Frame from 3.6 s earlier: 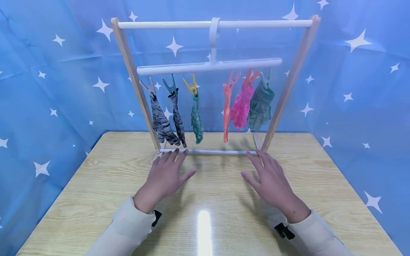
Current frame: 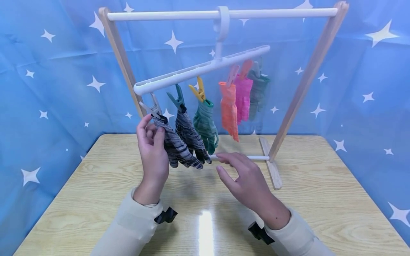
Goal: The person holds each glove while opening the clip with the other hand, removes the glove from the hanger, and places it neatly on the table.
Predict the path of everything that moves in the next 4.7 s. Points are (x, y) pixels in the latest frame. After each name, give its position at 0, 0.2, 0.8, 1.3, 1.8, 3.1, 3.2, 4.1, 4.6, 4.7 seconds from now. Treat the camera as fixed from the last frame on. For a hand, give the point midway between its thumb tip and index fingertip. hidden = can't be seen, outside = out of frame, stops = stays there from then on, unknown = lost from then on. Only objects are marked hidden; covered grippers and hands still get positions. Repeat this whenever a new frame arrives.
grey striped knit glove: (176, 145) (184, 146) (201, 155) (205, 160) (201, 163) (210, 168) (210, 168) (209, 170) (207, 169) (206, 173)
grey plastic clip: (153, 108) (161, 113) (186, 120) (187, 127) (180, 128) (197, 133) (197, 133) (195, 136) stops
left hand: (160, 121) (165, 122) (189, 135) (195, 138) (197, 139) (209, 148) (209, 147) (212, 148) (209, 148) (205, 145)
right hand: (221, 162) (222, 163) (226, 157) (229, 154) (226, 150) (216, 157) (216, 158) (221, 161) (215, 163) (215, 164)

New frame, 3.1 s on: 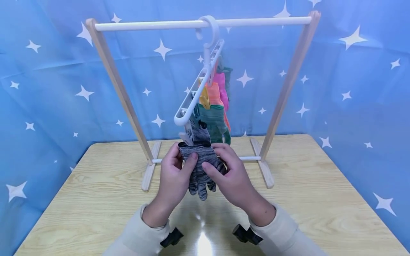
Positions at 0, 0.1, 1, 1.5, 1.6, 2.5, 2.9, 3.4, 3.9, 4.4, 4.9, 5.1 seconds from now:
grey striped knit glove: (201, 168) (201, 168) (203, 170) (202, 169) (201, 173) (200, 173) (200, 174) (199, 174) stops
left hand: (201, 150) (201, 150) (203, 150) (201, 150) (196, 148) (182, 129) (190, 127) stops
right hand: (208, 159) (208, 160) (213, 162) (208, 165) (208, 166) (207, 169) (206, 168) (205, 169) stops

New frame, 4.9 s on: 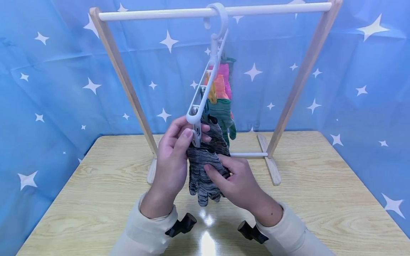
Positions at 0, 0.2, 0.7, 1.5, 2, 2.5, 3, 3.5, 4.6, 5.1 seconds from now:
left hand: (200, 124) (200, 124) (199, 123) (199, 123) (197, 122) (196, 121) (195, 121) (193, 120) stops
right hand: (210, 166) (210, 167) (210, 167) (214, 171) stops

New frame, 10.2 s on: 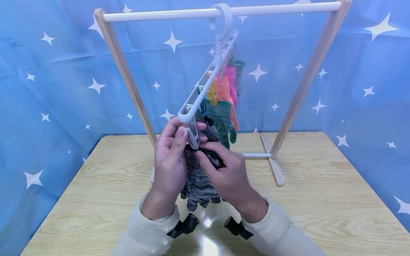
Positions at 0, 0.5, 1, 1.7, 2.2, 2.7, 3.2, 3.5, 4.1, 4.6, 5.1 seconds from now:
grey striped knit glove: (201, 179) (201, 179) (202, 183) (205, 187) (210, 189) (223, 190) (240, 190) (247, 185) (252, 181) (251, 183) (251, 185)
grey plastic clip: (193, 137) (193, 136) (197, 138) (186, 133) (187, 132) (188, 131) (188, 130) (188, 130) (181, 126) (145, 84) (145, 84)
left hand: (195, 123) (196, 122) (197, 122) (186, 117) (188, 117) (190, 116) (190, 117) (190, 117) (181, 117) (153, 123) (148, 129)
right hand: (202, 151) (203, 151) (207, 155) (205, 164) (212, 166) (225, 167) (245, 167) (253, 162) (258, 158) (256, 159) (252, 162)

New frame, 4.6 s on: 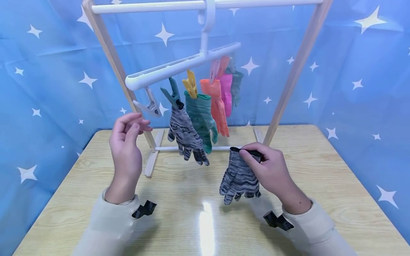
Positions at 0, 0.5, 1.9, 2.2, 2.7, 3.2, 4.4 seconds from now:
grey striped knit glove: (241, 175) (240, 178) (241, 181) (243, 180) (245, 180) (246, 178) (249, 183)
left hand: (144, 118) (140, 124) (154, 131) stops
right hand: (246, 152) (241, 155) (239, 158) (241, 155) (244, 154) (247, 150) (248, 156)

